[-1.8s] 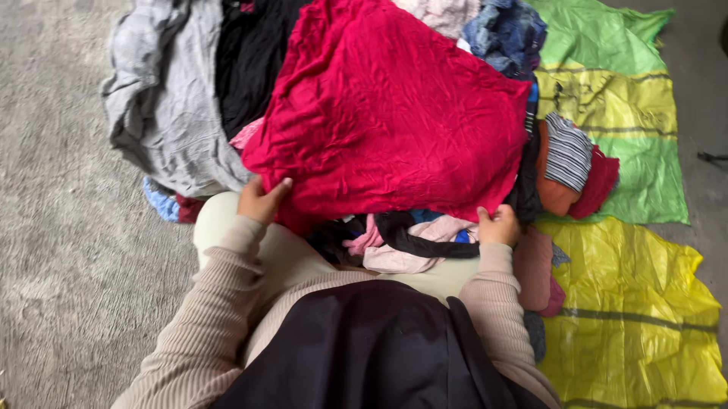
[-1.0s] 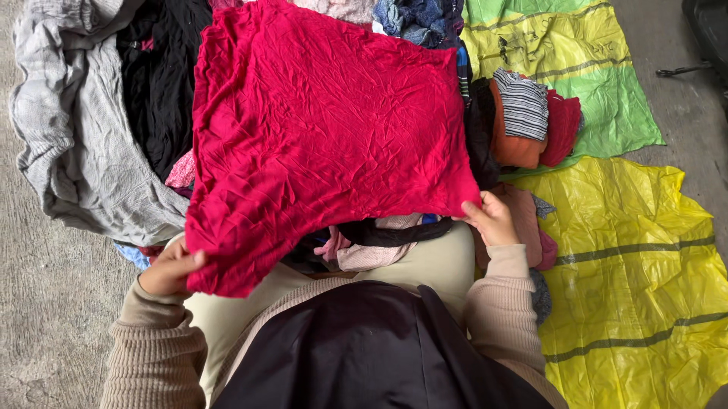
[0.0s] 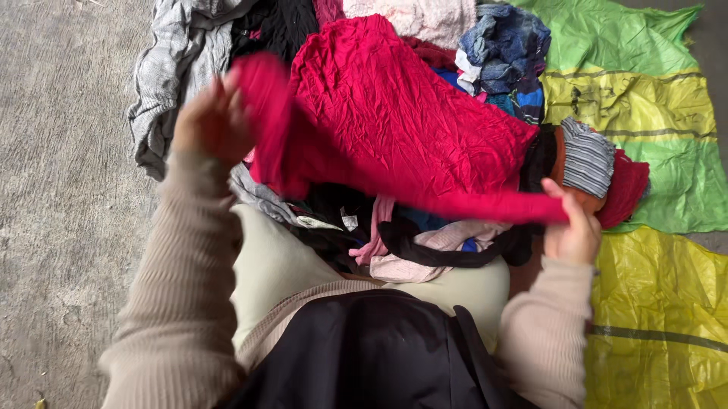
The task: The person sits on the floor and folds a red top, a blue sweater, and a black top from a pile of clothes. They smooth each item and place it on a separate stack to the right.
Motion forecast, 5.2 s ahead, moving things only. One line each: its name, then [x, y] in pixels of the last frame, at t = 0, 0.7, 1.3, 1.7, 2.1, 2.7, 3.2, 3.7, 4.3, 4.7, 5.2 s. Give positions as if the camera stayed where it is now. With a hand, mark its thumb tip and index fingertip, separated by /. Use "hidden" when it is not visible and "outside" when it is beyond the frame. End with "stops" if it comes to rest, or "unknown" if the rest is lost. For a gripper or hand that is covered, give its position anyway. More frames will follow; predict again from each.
red top: [392, 131] [386, 118] [381, 144] [375, 147] [378, 138] [385, 139] [365, 139] [356, 123] [369, 135] [377, 127] [387, 131]
left hand: [215, 81]/[241, 74] [269, 132]/[260, 125] [261, 169]/[255, 161] [265, 166]/[251, 163] [341, 192]/[319, 157] [346, 197]/[336, 161] [339, 194]/[333, 161] [343, 193]/[336, 159] [342, 196]/[333, 174] [323, 185]/[317, 186] [349, 161]/[339, 155]
right hand: [569, 195]/[554, 187] [525, 182]/[532, 177] [509, 248]/[506, 242] [485, 252]/[484, 254] [471, 226]/[484, 218] [470, 173]/[473, 165] [347, 71]/[365, 61] outside [481, 210]/[447, 199] [436, 206]/[447, 198] [430, 218]/[438, 207]

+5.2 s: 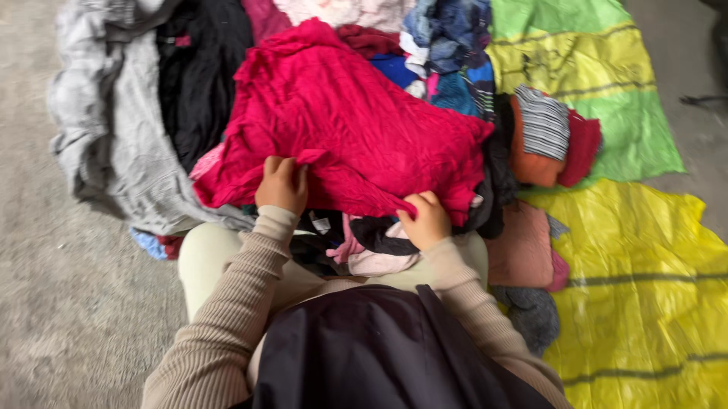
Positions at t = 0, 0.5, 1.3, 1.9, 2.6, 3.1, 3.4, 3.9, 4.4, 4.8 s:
red top: [341, 131] [340, 132] [351, 138] [343, 148] [341, 136] [342, 165] [343, 154] [346, 159] [341, 157] [334, 158]
left hand: [307, 168]/[296, 163] [314, 178]/[291, 148] [375, 121]/[396, 102] [256, 56]/[246, 33] [196, 29]/[188, 23] [269, 122]/[249, 126] [227, 59]/[218, 60] [250, 64]/[237, 50] [247, 79]/[201, 42] [275, 185]/[262, 216]
right hand: [400, 211]/[405, 199] [421, 197]/[434, 181] [453, 129]/[458, 108] [451, 132]/[454, 117] [472, 139]/[480, 139] [460, 198]/[464, 177] [501, 176]/[490, 158] [465, 180]/[477, 158] [465, 167]/[479, 160] [335, 219]/[333, 216]

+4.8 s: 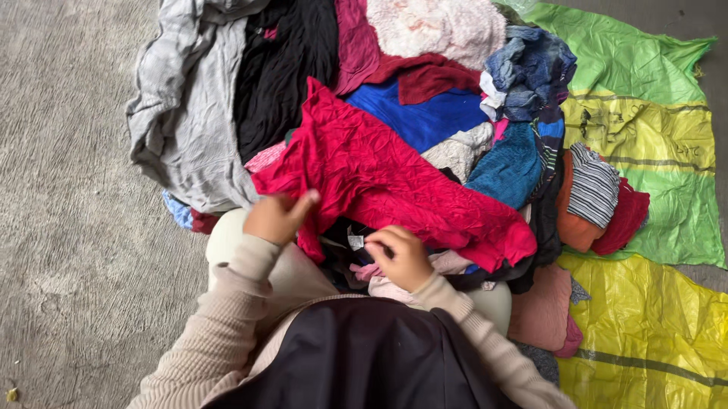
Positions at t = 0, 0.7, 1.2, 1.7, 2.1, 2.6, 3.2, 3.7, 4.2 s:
red top: [381, 182] [382, 193] [390, 185] [389, 186] [386, 184] [359, 167] [336, 152] [339, 151] [339, 158]
left hand: [317, 196]/[295, 221] [323, 204]/[341, 176] [330, 162]/[325, 149] [422, 261]/[435, 218] [455, 260]/[464, 216] [399, 176]/[419, 161] [322, 120]/[351, 125] [319, 112]/[287, 76] [262, 171]/[258, 168]
right hand: [368, 244]/[367, 240] [334, 247]/[332, 231] [463, 224]/[467, 212] [509, 253]/[542, 228] [481, 261]/[488, 254] [419, 203]/[400, 178] [319, 203]/[329, 157] [362, 174]/[381, 143] [418, 150]/[423, 146]

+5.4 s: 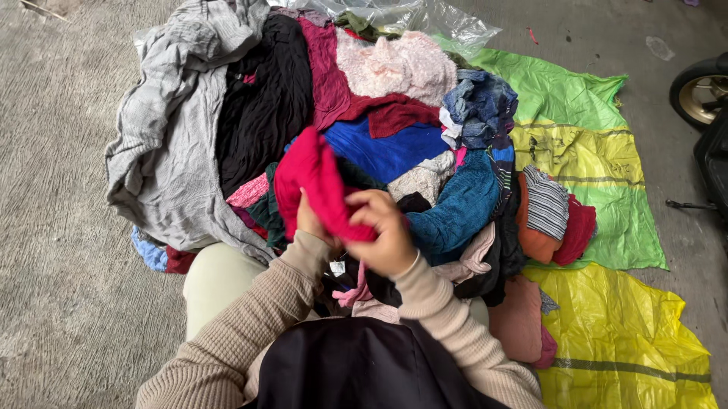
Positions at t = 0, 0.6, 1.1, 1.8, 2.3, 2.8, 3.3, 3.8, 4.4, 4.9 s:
red top: [316, 185] [355, 183] [365, 180] [346, 183] [343, 179] [337, 170] [337, 175] [338, 183] stops
left hand: [308, 186]/[335, 187] [301, 182]/[315, 183] [317, 166]/[301, 158] [307, 118]/[280, 99] [289, 121]/[281, 124] [279, 120]/[271, 113] [341, 183]/[334, 151] [314, 232]/[304, 218] [311, 221]/[303, 222] [295, 232]/[297, 231]
right hand: [345, 240]/[353, 229] [348, 264]/[363, 246] [314, 233]/[312, 217] [389, 149]/[408, 138] [377, 134]/[386, 122] [382, 121]/[384, 106] [344, 192]/[354, 160] [380, 223]/[389, 204] [384, 221]/[390, 220] [387, 230]/[391, 215]

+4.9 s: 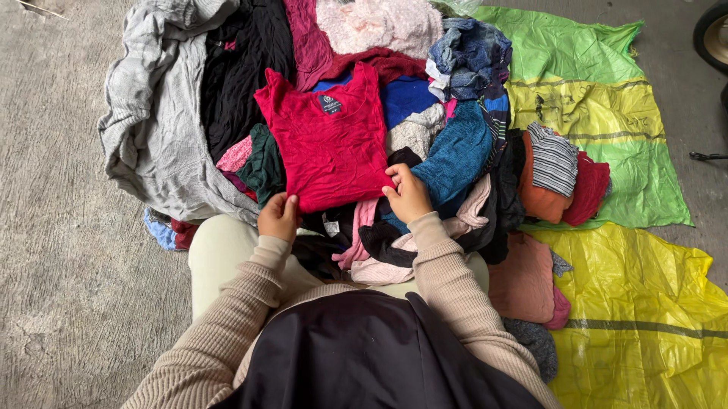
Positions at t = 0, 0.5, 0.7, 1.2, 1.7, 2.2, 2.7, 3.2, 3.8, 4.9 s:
left hand: [294, 196]/[296, 195] [317, 196]/[307, 204] [324, 196]/[319, 182] [335, 204]/[317, 166] [337, 209]/[309, 165] [342, 181]/[318, 143] [332, 139]/[307, 107] [303, 102]/[273, 74] [310, 131]/[292, 103] [316, 204]/[296, 193]
right hand: [385, 189]/[389, 173] [382, 192]/[382, 174] [361, 193]/[350, 175] [342, 210]/[379, 153] [341, 205]/[378, 153] [333, 167]/[360, 129] [337, 135]/[354, 102] [354, 91]/[366, 59] [318, 154]/[349, 114] [338, 249]/[339, 238]

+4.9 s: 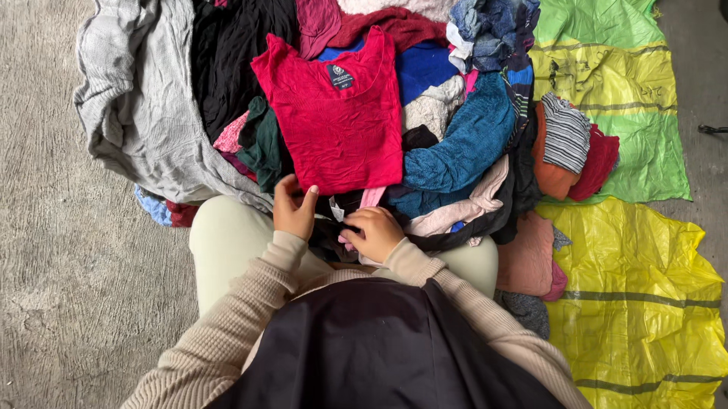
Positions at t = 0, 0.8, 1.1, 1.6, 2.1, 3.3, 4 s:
red top: [336, 119] [344, 119] [346, 122] [351, 130] [470, 187] [655, 126] [613, 149]
left hand: [316, 186]/[295, 173] [310, 190]/[314, 186] [325, 203]/[326, 202] [342, 215]/[343, 214] [425, 220]/[422, 225] [506, 170]/[514, 148] [469, 166]/[489, 150]
right hand: [341, 234]/[341, 221] [350, 163]/[362, 166] [354, 154]/[361, 151] [384, 170]/[380, 152] [518, 213]/[508, 187] [666, 179]/[674, 183] [619, 134]/[625, 120]

